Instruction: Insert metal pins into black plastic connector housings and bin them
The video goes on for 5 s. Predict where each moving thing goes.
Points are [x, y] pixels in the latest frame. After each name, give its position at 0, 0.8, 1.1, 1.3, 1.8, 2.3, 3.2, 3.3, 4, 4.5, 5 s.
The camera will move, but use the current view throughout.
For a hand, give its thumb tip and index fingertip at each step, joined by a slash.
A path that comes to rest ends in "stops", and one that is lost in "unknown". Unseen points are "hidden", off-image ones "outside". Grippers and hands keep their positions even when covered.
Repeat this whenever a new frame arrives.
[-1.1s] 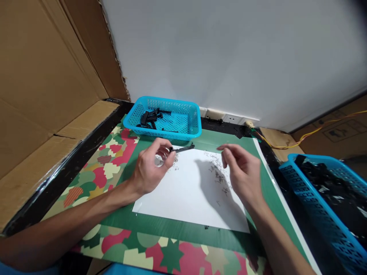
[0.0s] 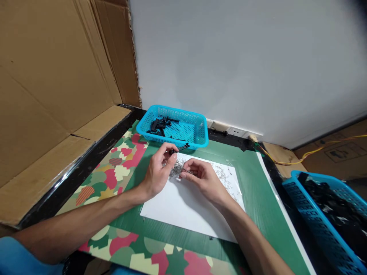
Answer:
black plastic connector housing: [178, 149] [178, 151] [178, 151] [178, 151] [182, 152] [191, 162] [182, 149] [182, 149] [186, 155] [192, 162] [191, 162]
left hand: [177, 154]/[177, 151] [178, 155]/[178, 154] [177, 154]/[177, 153] [178, 155]/[178, 154] [180, 158]/[185, 159] [190, 174]/[194, 175] [182, 155]/[187, 160] [183, 157]/[189, 160] [186, 163]/[191, 166] [194, 174]/[194, 177] [192, 172]/[191, 177]
right hand: [179, 173]/[184, 172] [186, 166]/[184, 172] [191, 169]/[190, 171] [189, 171]/[187, 171] [192, 168]/[193, 171] [194, 171]/[194, 172] [191, 184]/[192, 188] [185, 196]/[183, 197] [188, 199]/[189, 203] [196, 173]/[196, 174] [195, 175]/[194, 178]

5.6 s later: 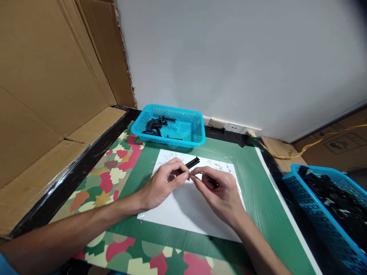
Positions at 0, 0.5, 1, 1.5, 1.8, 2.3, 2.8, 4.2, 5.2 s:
black plastic connector housing: [190, 164] [183, 159] [185, 162] [184, 162] [187, 163] [191, 182] [192, 184] [191, 180] [194, 203]
thin metal pick tool: hidden hidden [205, 168] [201, 170] [209, 166] [212, 168] [210, 171] [204, 172] [198, 167]
left hand: [190, 173]/[188, 180] [183, 170]/[186, 174] [187, 174]/[187, 179] [187, 170]/[187, 176] [190, 175]/[192, 178] [195, 192]/[193, 186] [196, 194]/[194, 191] [192, 189]/[190, 188] [194, 212]/[199, 209]
right hand: [194, 176]/[191, 179] [190, 176]/[188, 176] [196, 169]/[195, 173] [190, 173]/[189, 173] [197, 169]/[196, 170] [204, 174]/[204, 181] [204, 178]/[203, 184] [201, 177]/[199, 183] [191, 166]/[188, 166]

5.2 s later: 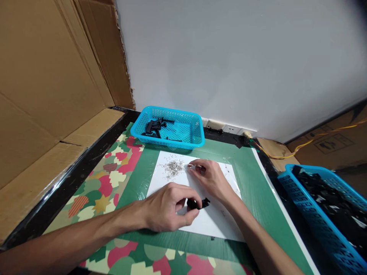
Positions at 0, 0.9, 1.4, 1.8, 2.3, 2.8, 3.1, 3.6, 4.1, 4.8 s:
black plastic connector housing: [196, 204] [194, 195] [189, 181] [185, 179] [189, 176] [189, 178] [189, 179] [188, 178] [188, 178] [189, 181]
thin metal pick tool: [198, 168] [217, 186] [205, 180] [200, 179] [207, 176] [205, 176] [203, 177] [203, 167] [211, 162] [208, 165]
left hand: [196, 213]/[201, 210] [197, 180]/[191, 191] [192, 175]/[191, 183] [191, 175]/[191, 182] [192, 181]/[193, 178] [191, 183]/[190, 181] [191, 183]/[191, 182] [190, 183]/[193, 173] [192, 185]/[191, 172] [193, 189]/[196, 177]
right hand: [191, 168]/[188, 168] [198, 188]/[197, 186] [193, 177]/[192, 182] [191, 177]/[191, 181] [202, 176]/[200, 180] [202, 176]/[198, 178] [201, 177]/[197, 178] [206, 167]/[197, 170] [207, 160]/[197, 165] [202, 163]/[197, 167]

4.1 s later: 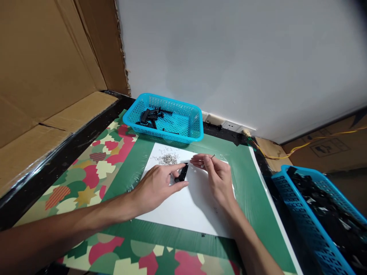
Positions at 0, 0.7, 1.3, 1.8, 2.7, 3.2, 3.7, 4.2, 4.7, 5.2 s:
black plastic connector housing: hidden hidden hidden hidden hidden hidden hidden hidden [178, 129] [194, 172]
left hand: [186, 181]/[186, 168] [187, 185]/[191, 172] [185, 184]/[190, 173] [182, 182]/[193, 174] [193, 180]/[197, 172] [184, 166]/[194, 165] [162, 109]/[165, 110] [180, 113]/[180, 106] [177, 124]/[172, 122] [192, 160]/[187, 167]
right hand: [205, 156]/[194, 160] [199, 158]/[193, 162] [197, 160]/[193, 166] [197, 161]/[192, 166] [202, 177]/[198, 171] unknown

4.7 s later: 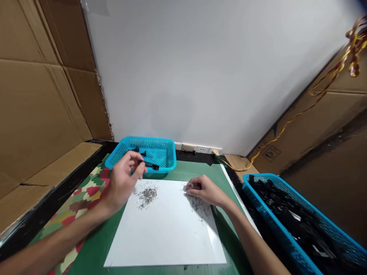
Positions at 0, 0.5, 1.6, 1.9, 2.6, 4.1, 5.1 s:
black plastic connector housing: [148, 164] [167, 199] [160, 203] [158, 204] [157, 200] [161, 200] [165, 206]
thin metal pick tool: hidden hidden [171, 203] [171, 202] [170, 205] [171, 230] [171, 231]
left hand: [146, 161]/[144, 160] [162, 188]/[162, 195] [167, 207]/[161, 217] [166, 207]/[160, 215] [165, 202]/[162, 211] [165, 214]/[167, 201] [169, 222]/[170, 218]
right hand: [188, 190]/[189, 193] [188, 184]/[191, 189] [165, 204]/[170, 203] [165, 204]/[168, 204] [165, 207]/[165, 208] [178, 217]/[166, 209] [175, 213]/[163, 213]

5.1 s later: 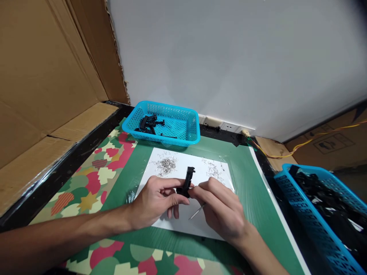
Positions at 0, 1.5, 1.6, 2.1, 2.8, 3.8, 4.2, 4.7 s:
black plastic connector housing: [188, 182] [189, 175] [191, 177] [196, 183] [187, 184] [185, 187] stops
thin metal pick tool: [197, 212] [206, 216] [209, 210] [208, 209] [202, 193] [198, 173] [196, 175] [195, 177]
left hand: [194, 200]/[193, 194] [189, 185]/[189, 196] [189, 187]/[190, 201] [190, 189]/[194, 197] [184, 186]/[185, 183] [184, 188]/[184, 189] [183, 189]/[183, 190] [182, 190]/[181, 192]
right hand: [201, 192]/[188, 191] [200, 188]/[191, 181] [202, 186]/[192, 179] [210, 187]/[197, 182] [202, 187]/[193, 181] [189, 177]/[189, 182] [189, 179]/[187, 185] [189, 180]/[186, 190]

